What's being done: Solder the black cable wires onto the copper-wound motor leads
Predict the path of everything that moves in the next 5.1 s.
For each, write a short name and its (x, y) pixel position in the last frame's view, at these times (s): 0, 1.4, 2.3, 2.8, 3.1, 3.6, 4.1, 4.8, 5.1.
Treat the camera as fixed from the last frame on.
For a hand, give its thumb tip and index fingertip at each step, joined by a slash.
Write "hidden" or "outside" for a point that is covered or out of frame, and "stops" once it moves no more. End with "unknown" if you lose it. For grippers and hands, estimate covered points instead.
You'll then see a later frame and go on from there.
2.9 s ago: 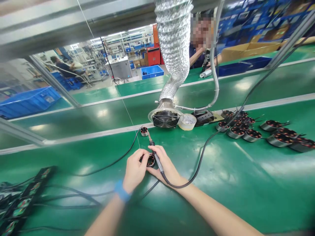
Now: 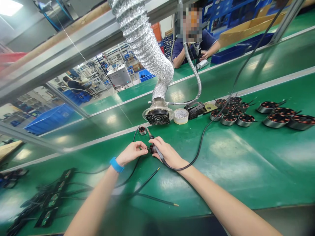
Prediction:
gray soldering iron: (157, 150) (156, 153) (160, 151) (159, 150) (165, 147) (246, 129) (218, 142) (183, 158) (177, 156)
copper-wound motor: (152, 149) (149, 150) (147, 135) (147, 137) (149, 134) (144, 133) stops
copper-wound motor: (228, 119) (228, 119) (228, 119) (228, 119) (228, 119) (228, 119) (207, 134) (174, 155) (169, 155)
black cable: (129, 178) (127, 175) (101, 169) (112, 169) (119, 164) (110, 171) stops
black cable: (139, 190) (139, 190) (139, 190) hidden hidden hidden (136, 188) (141, 183) (140, 185)
left hand: (150, 152)/(147, 151) (147, 147)/(144, 152) (145, 131)/(141, 138) (145, 135)/(140, 134) (147, 139)/(145, 135) (148, 152)/(149, 155) (144, 179)/(147, 180) (149, 173)/(153, 174) (158, 153)/(159, 152)
right hand: (156, 154)/(149, 144) (151, 155)/(148, 145) (156, 145)/(151, 141) (154, 145)/(151, 140) (159, 147)/(155, 138) (251, 129)/(233, 119) unknown

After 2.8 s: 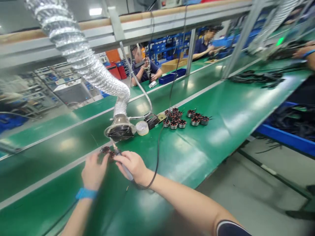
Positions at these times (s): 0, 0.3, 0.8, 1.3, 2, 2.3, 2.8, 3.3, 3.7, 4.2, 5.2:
gray soldering iron: (124, 167) (125, 163) (181, 131) (168, 144) (146, 166) (141, 167) (141, 167) (158, 152) (170, 125) (171, 123) (167, 126)
copper-wound motor: (174, 125) (174, 125) (174, 125) (162, 139) (139, 167) (135, 169) (135, 170) (130, 173) stops
copper-wound motor: (167, 123) (167, 123) (167, 123) (167, 123) (167, 123) (167, 123) (167, 123) (167, 123) (166, 123) (151, 137) (151, 137)
black cable: (62, 217) (74, 204) (55, 222) stops
black cable: hidden hidden hidden (101, 225) (103, 214) (100, 218) stops
thin silver solder wire: (74, 135) (74, 135) (74, 135) (74, 135) (74, 135) (74, 135) (77, 144) (96, 156) (95, 165) (94, 163) (92, 158)
left hand: (108, 155)/(104, 154) (111, 158)/(110, 154) (113, 173)/(115, 176) (111, 208)/(116, 207) (115, 197)/(120, 196) (123, 170)/(125, 169) (127, 171)/(125, 183) (117, 170)/(118, 174) (115, 176)/(115, 178) (116, 176)/(116, 178) (115, 176)/(117, 181)
right hand: (118, 163)/(114, 159) (119, 165)/(113, 157) (183, 130)/(173, 125) unknown

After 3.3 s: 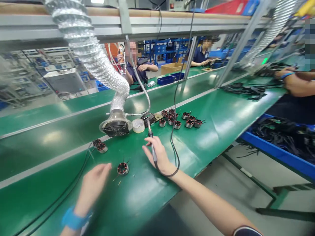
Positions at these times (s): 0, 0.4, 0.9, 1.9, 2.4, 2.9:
gray soldering iron: (153, 149) (166, 124) (167, 123) (163, 126) (131, 168) (139, 165)
copper-wound motor: (162, 123) (163, 122) (146, 135) stops
thin silver solder wire: (89, 149) (87, 159) (88, 157) (89, 152) (87, 122) (82, 127)
left hand: (111, 165)/(111, 169) (108, 171)/(107, 173) (109, 171)/(108, 173) (108, 170)/(109, 176) (117, 180)/(123, 176) (105, 175)/(108, 177)
right hand: (146, 147)/(145, 139) (167, 127)/(163, 118) (169, 124)/(162, 117) (165, 128)/(159, 122) (122, 178)/(120, 165) (128, 170)/(129, 158)

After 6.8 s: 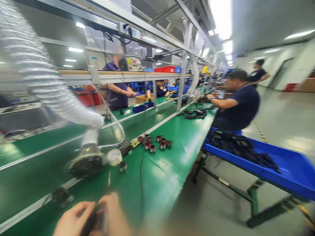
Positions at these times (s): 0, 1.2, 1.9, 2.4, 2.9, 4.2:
gray soldering iron: (106, 208) (116, 200) (102, 217) (104, 217) (101, 216) (99, 210)
copper-wound motor: hidden (84, 229) outside (77, 235) (77, 229) (71, 232)
thin silver solder wire: hidden (22, 156) (21, 169) (20, 177) (17, 185) (6, 195)
left hand: (97, 201)/(93, 210) (90, 210)/(92, 215) (89, 219)/(85, 231) (88, 218)/(89, 227) outside outside
right hand: (87, 234)/(98, 204) (104, 209)/(109, 195) (94, 219)/(91, 212) (94, 220)/(93, 211) (87, 228)/(92, 208) (79, 232)/(89, 203)

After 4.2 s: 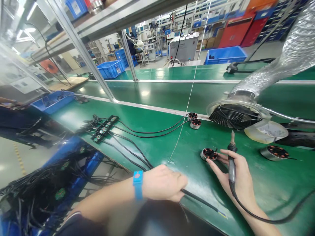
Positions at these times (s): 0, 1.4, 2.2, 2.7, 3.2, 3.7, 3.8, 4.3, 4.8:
gray soldering iron: (232, 167) (233, 166) (229, 155) (225, 156) (221, 159) (221, 156) (223, 158) (223, 162) (263, 181)
copper-wound motor: (209, 155) (209, 153) (207, 149) stops
black cable: (148, 164) (180, 173) (182, 177) stops
black cable: (185, 191) (184, 183) stops
thin silver solder wire: (190, 98) (182, 111) (188, 91) (189, 92) (191, 90) (190, 92) (189, 93) (193, 92) (190, 94)
left hand: (184, 196)/(180, 187) (202, 182)/(201, 175) (207, 146)/(203, 147) (202, 142)/(198, 145) (200, 140)/(198, 143) (204, 149)/(202, 150) (204, 149)/(201, 151) (202, 150)/(198, 152) (202, 146)/(199, 149)
right hand: (207, 159)/(221, 150) (212, 158)/(222, 150) (212, 146)/(217, 138) (207, 143)/(214, 143) (204, 145)/(211, 146) (207, 146)/(211, 142) (209, 148)/(213, 143) (212, 153)/(212, 144) (240, 161)/(225, 158)

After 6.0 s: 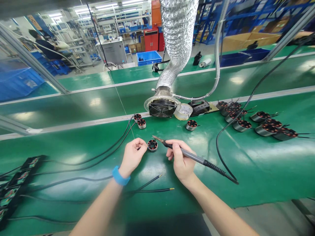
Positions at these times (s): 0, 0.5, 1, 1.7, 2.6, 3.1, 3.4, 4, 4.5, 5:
gray soldering iron: (186, 153) (163, 149) (162, 146) (159, 150) (184, 155) (188, 151) (186, 151) (158, 148) (158, 150) (160, 149)
right hand: (175, 143)/(166, 143) (154, 149)/(153, 134) (154, 145)/(151, 132) (154, 146)/(148, 136) (170, 147)/(164, 151) (176, 143)/(168, 146) (173, 143)/(166, 146) (153, 145)/(146, 136) (154, 145)/(146, 138) (152, 145)/(149, 136)

